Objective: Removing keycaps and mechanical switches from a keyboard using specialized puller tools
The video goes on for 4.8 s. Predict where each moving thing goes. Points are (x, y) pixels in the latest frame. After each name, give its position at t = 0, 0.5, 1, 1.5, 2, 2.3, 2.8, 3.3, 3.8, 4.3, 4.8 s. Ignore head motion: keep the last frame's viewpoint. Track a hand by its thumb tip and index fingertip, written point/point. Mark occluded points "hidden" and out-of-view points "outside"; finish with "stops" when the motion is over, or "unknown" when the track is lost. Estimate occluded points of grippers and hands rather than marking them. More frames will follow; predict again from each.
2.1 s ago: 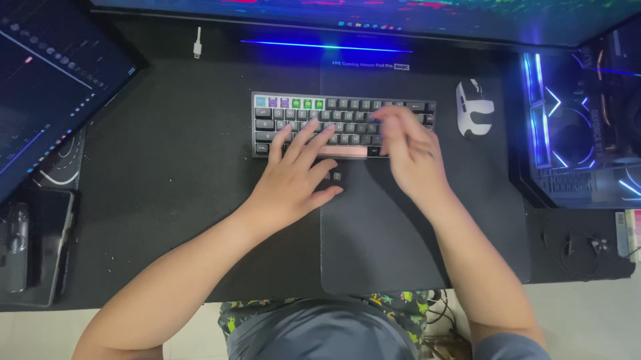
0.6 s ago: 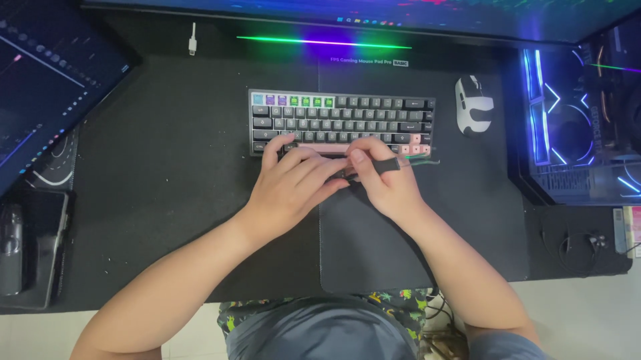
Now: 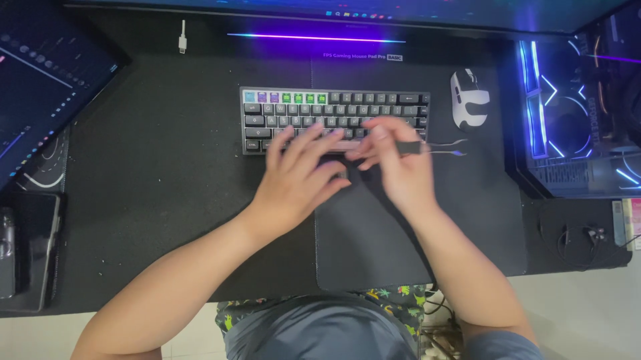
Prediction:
wire keycap and switch puller: (409, 147) (422, 140) (421, 141) (413, 115) (348, 79) (357, 76) (402, 129) (410, 165) (431, 142) (428, 143) (390, 86)
dark gray keycap: (335, 97) (335, 97) (335, 97) (335, 97) (343, 114) (347, 124) (356, 141) (366, 170) (353, 171) stops
left hand: (348, 180)/(339, 167) (347, 177)/(335, 165) (343, 176)/(335, 164) (342, 180)/(335, 159) (338, 172)/(332, 146) (331, 159)/(331, 137) (353, 150)/(362, 123) (367, 179)/(371, 157) (353, 176)/(347, 166) (349, 175)/(345, 163) (357, 182)/(351, 157)
right hand: (379, 128)/(365, 127) (395, 119)/(379, 119) (393, 120)/(379, 119) (395, 95)/(373, 94) (326, 77)/(344, 106) (337, 68)/(342, 95) (374, 114)/(366, 144) (377, 156)/(369, 151) (404, 126)/(391, 130) (411, 123)/(390, 127) (364, 78)/(361, 85)

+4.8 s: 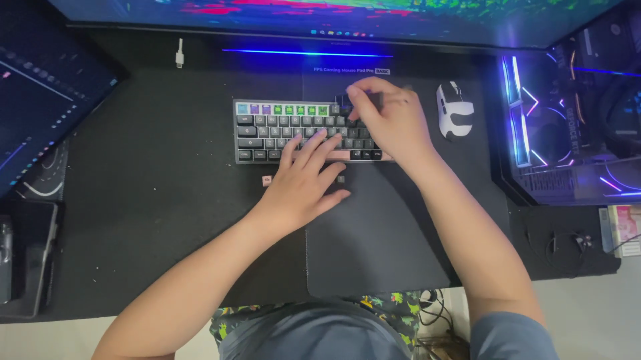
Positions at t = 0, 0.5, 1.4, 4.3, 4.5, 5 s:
wire keycap and switch puller: (376, 98) (349, 90) (399, 158) (407, 205) (407, 205) (415, 192)
dark gray keycap: (335, 108) (340, 128) (350, 167) (361, 181) stops
left hand: (347, 189)/(340, 166) (343, 172)/(337, 145) (351, 176)/(352, 158) outside (175, 145)/(182, 29) (291, 137)/(293, 108)
right hand: (351, 91)/(348, 97) (331, 88)/(338, 107) (361, 149)/(357, 149) (579, 242)/(559, 191) (429, 213)/(429, 190) (420, 186)/(399, 169)

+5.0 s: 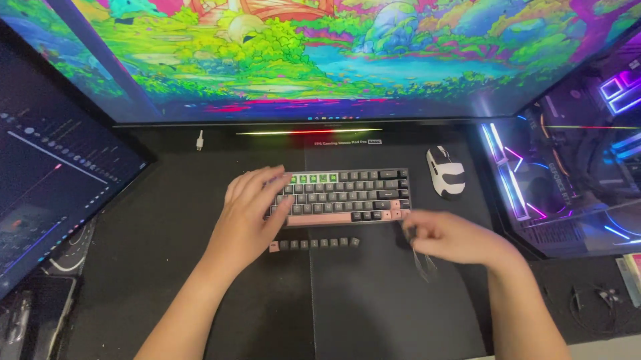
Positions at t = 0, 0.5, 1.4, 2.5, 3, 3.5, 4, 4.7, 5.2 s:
wire keycap and switch puller: (415, 250) (427, 204) (366, 152) (369, 204) (389, 224) (419, 206) (423, 204) (429, 206) (439, 210)
dark gray keycap: (344, 176) (344, 176) (344, 176) hidden (355, 232) hidden hidden hidden hidden
left hand: (291, 204)/(292, 179) (362, 260)/(372, 238) (352, 246)/(360, 240) (349, 231)/(342, 205) (351, 238)/(356, 221) (374, 248)/(370, 246) (369, 250)/(372, 240) (371, 254)/(370, 256) (361, 262)/(382, 260)
right hand: (419, 244)/(398, 228) (402, 196)/(405, 206) (355, 157)/(355, 166) (347, 200)/(356, 220) (366, 214)/(358, 225) (391, 194)/(379, 205) (399, 189)/(386, 202) (401, 190)/(389, 199) (415, 189)/(395, 194)

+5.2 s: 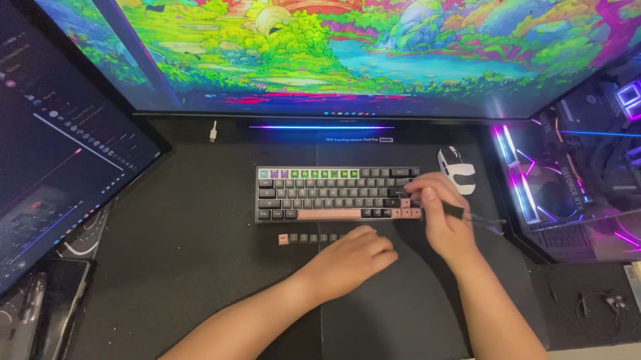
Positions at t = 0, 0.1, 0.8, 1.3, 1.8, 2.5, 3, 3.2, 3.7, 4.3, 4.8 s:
wire keycap and switch puller: (453, 210) (457, 206) (448, 209) (371, 255) (364, 251) (376, 244) (412, 210) (439, 180) (433, 188) (452, 183) (394, 164)
left hand: (370, 259)/(391, 257) (378, 259)/(393, 246) (377, 256)/(374, 230) (281, 257)/(279, 230) (285, 243)/(280, 243) (324, 245)/(319, 235) (324, 247)/(320, 234) (318, 217)/(301, 183) (270, 180)/(260, 159) (272, 188)/(258, 159) (326, 184)/(330, 170)
right hand: (429, 188)/(408, 193) (434, 184)/(412, 188) (423, 186)/(403, 189) (372, 260)/(357, 230) (358, 250)/(354, 236) (369, 244)/(363, 223) (400, 219)/(393, 200) (425, 182)/(431, 169) (420, 192)/(420, 208) (441, 176)/(429, 179) (376, 161)/(375, 167)

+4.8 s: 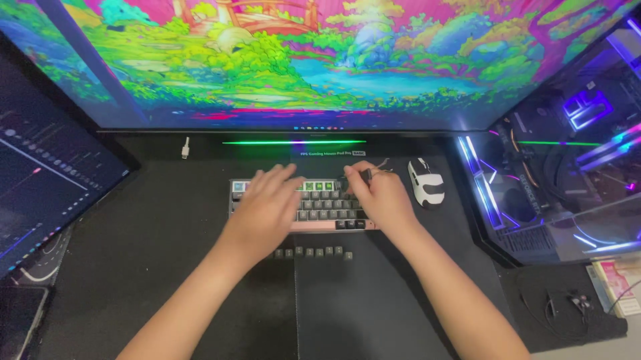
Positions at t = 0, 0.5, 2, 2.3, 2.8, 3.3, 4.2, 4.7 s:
wire keycap and switch puller: (366, 176) (352, 176) (424, 196) (424, 196) (415, 199) (408, 229) (404, 224) (384, 178)
left hand: (299, 197)/(304, 184) (319, 190)/(329, 177) (362, 266)/(360, 261) (362, 264)/(354, 254) (361, 259)/(347, 253) (355, 262)/(332, 255) (354, 261)/(332, 255) (358, 261)/(358, 248)
right hand: (348, 173)/(347, 180) (337, 174)/(341, 183) (398, 185)/(388, 190) (397, 184)/(387, 191) (388, 190)/(380, 195) (376, 240)/(372, 242) (377, 224)/(370, 230) (367, 171)/(356, 183)

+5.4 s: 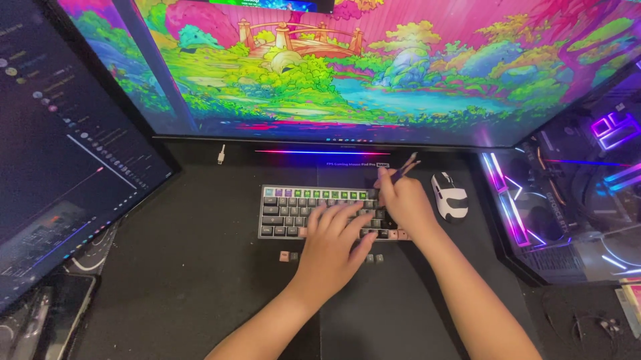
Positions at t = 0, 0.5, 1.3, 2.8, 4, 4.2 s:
wire keycap and switch puller: (397, 176) (409, 233) (418, 231) (420, 191) (405, 240) (411, 242)
dark gray keycap: (373, 194) (375, 242) (368, 231) hidden hidden hidden
dark gray keycap: (381, 195) (381, 195) (381, 195) (381, 195) (376, 234) (375, 241)
left hand: (375, 236)/(372, 215) (377, 251)/(378, 230) (369, 239)/(368, 227) (393, 274)/(389, 249) (380, 250)/(377, 220) (377, 250)/(377, 228)
right hand: (377, 171)/(382, 204) (387, 224)/(384, 249) (388, 217)/(383, 225) (402, 177)/(396, 200) (376, 232)/(390, 257) (388, 234)/(376, 234)

